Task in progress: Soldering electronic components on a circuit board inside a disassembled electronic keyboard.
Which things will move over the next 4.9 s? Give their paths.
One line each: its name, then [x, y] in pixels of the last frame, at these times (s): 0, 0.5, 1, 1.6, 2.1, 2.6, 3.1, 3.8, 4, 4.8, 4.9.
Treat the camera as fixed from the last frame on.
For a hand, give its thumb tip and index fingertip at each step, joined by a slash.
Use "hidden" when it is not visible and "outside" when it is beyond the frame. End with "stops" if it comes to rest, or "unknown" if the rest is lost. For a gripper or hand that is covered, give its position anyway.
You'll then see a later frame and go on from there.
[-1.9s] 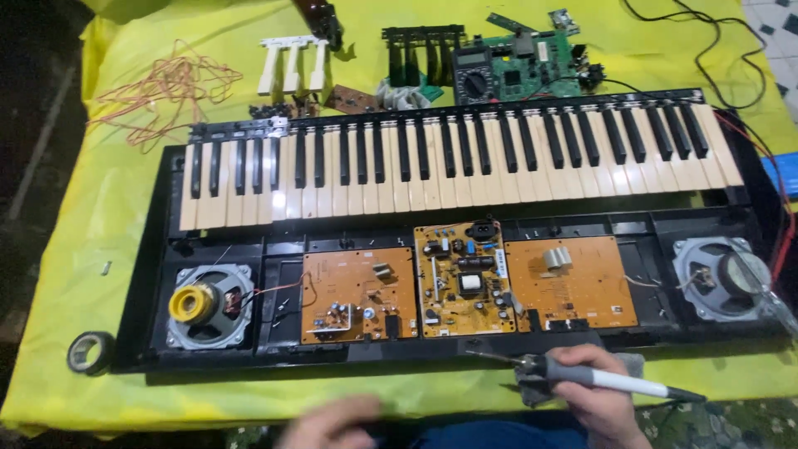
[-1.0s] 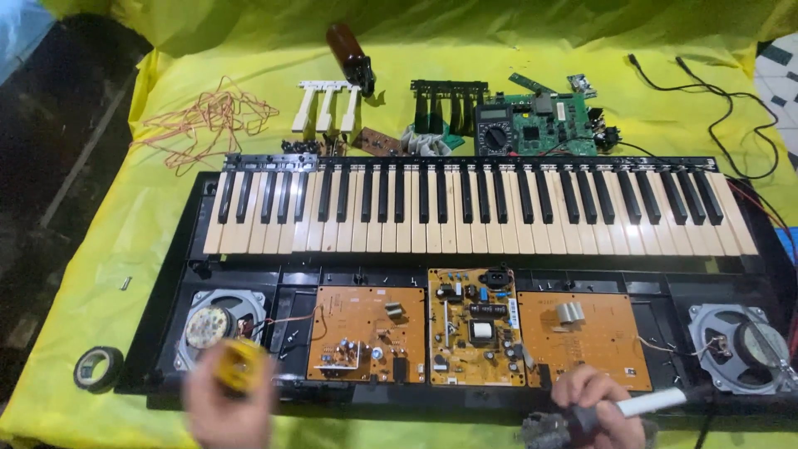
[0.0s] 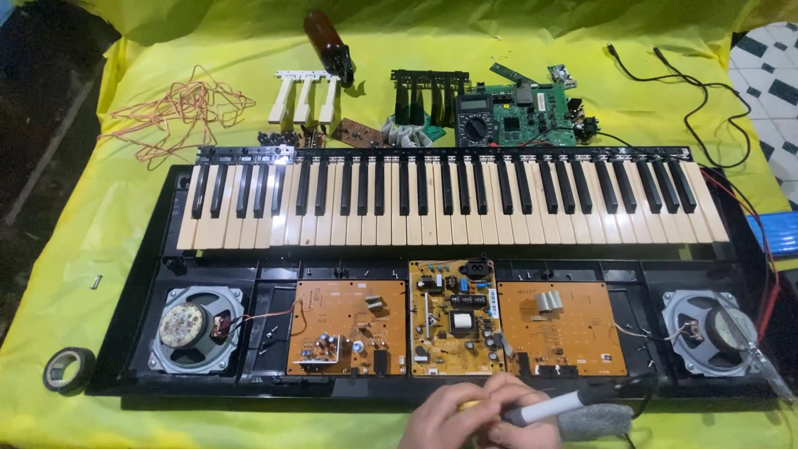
yellow solder wire spool: [471, 408] [460, 426] [419, 442] [401, 422] [395, 414] [385, 407] [378, 414] [237, 392] [226, 399] [251, 380] [253, 378]
white and gray soldering iron: [524, 415] [527, 418] [506, 410] [498, 399] [495, 398] [496, 396] [502, 399] [625, 359] [577, 334] [389, 312] [385, 314]
left hand: [498, 431]/[500, 401] [474, 428]/[468, 405] [439, 440]/[437, 415] [408, 419]/[411, 401] [394, 407]/[403, 391] [382, 401]/[392, 387] [381, 408]/[387, 392] [232, 391]/[240, 372] [219, 396]/[228, 378] [243, 381]/[247, 365] [245, 380]/[249, 363]
right hand: [489, 425]/[483, 405] [497, 417]/[490, 410] [477, 406]/[479, 418] [467, 392]/[471, 405] [464, 386]/[469, 398] [467, 384]/[470, 395] [475, 384]/[477, 398] [653, 357]/[580, 344] [534, 343]/[535, 318] [355, 318]/[353, 308] [354, 322]/[349, 310]

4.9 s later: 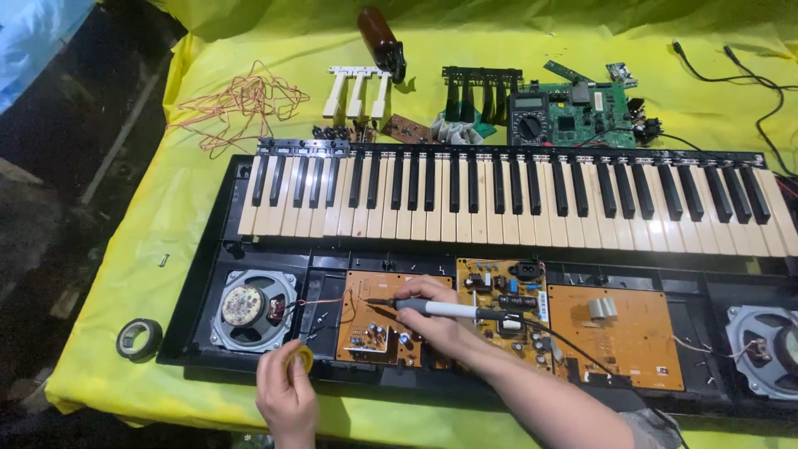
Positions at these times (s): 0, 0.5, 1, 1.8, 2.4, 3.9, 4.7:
yellow solder wire spool: [302, 358] [301, 361] [300, 362] [371, 359] [357, 365] [310, 362] [318, 341]
white and gray soldering iron: [430, 307] [423, 313] [425, 311] [440, 329] [440, 324] [431, 306] [422, 315]
left hand: [293, 359]/[297, 344] [293, 361]/[297, 345] [291, 365]/[295, 348] [364, 361]/[364, 336] [353, 364]/[351, 346] [304, 365]/[302, 350] [314, 349]/[311, 331]
right hand: [400, 312]/[396, 300] [395, 316]/[390, 304] [400, 313]/[402, 307] [401, 338]/[393, 320] [402, 328]/[407, 333] [410, 311]/[408, 302] [408, 322]/[400, 310]

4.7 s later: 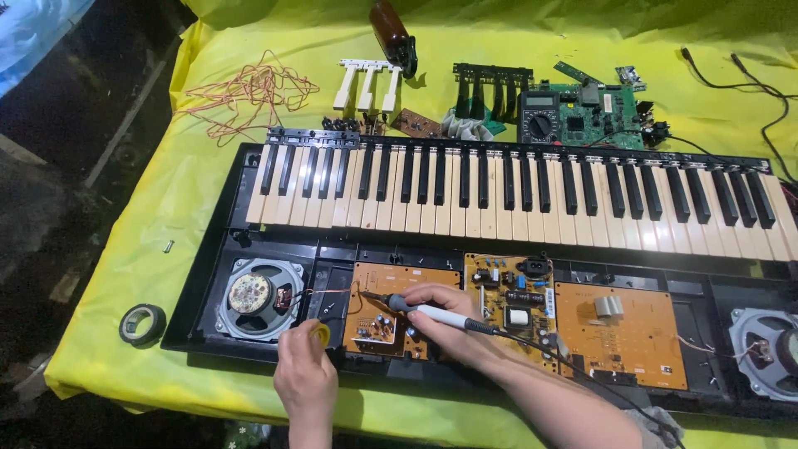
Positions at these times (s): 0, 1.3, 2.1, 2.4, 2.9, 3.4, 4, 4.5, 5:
yellow solder wire spool: [319, 334] [318, 337] [327, 338] [327, 338] [328, 338] [335, 329] [336, 328] [336, 323] [345, 320]
white and gray soldering iron: [426, 311] [425, 313] [432, 308] [432, 309] [432, 308] [437, 301] stops
left hand: [315, 342]/[313, 324] [313, 341]/[313, 327] [323, 341]/[323, 328] [322, 340]/[323, 328] [322, 341]/[324, 328] [331, 333]/[330, 316] [332, 330]/[330, 316] [338, 324]/[333, 313] [348, 317]/[341, 308]
right hand: [412, 317]/[405, 305] [409, 319]/[402, 307] [417, 308]/[411, 304] [417, 308]/[412, 303] [417, 308]/[412, 303] [420, 300]/[417, 296] stops

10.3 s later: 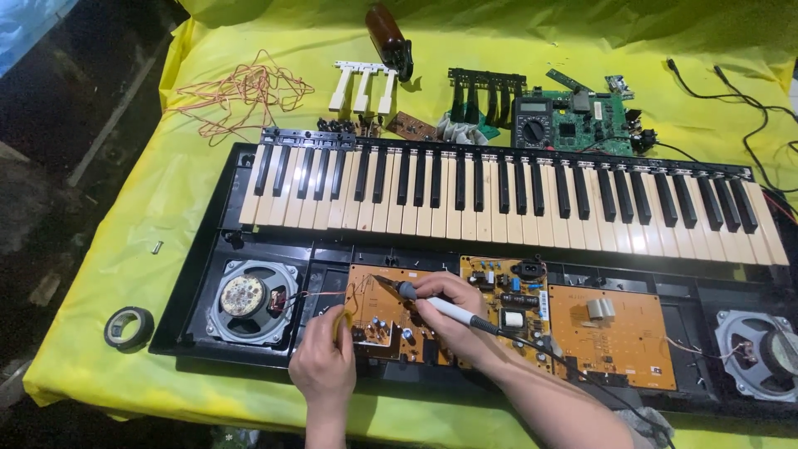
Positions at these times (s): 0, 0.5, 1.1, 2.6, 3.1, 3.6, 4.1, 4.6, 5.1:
yellow solder wire spool: [340, 323] [340, 327] [339, 331] [336, 335] [336, 336] [336, 336] [336, 339] [332, 346] [333, 345]
left hand: [347, 319]/[341, 310] [345, 320]/[340, 313] [339, 323]/[338, 316] [333, 329]/[334, 322] [332, 333]/[334, 323] [332, 332]/[334, 323] [331, 336]/[334, 326] [326, 341]/[331, 333] [327, 341]/[332, 332]

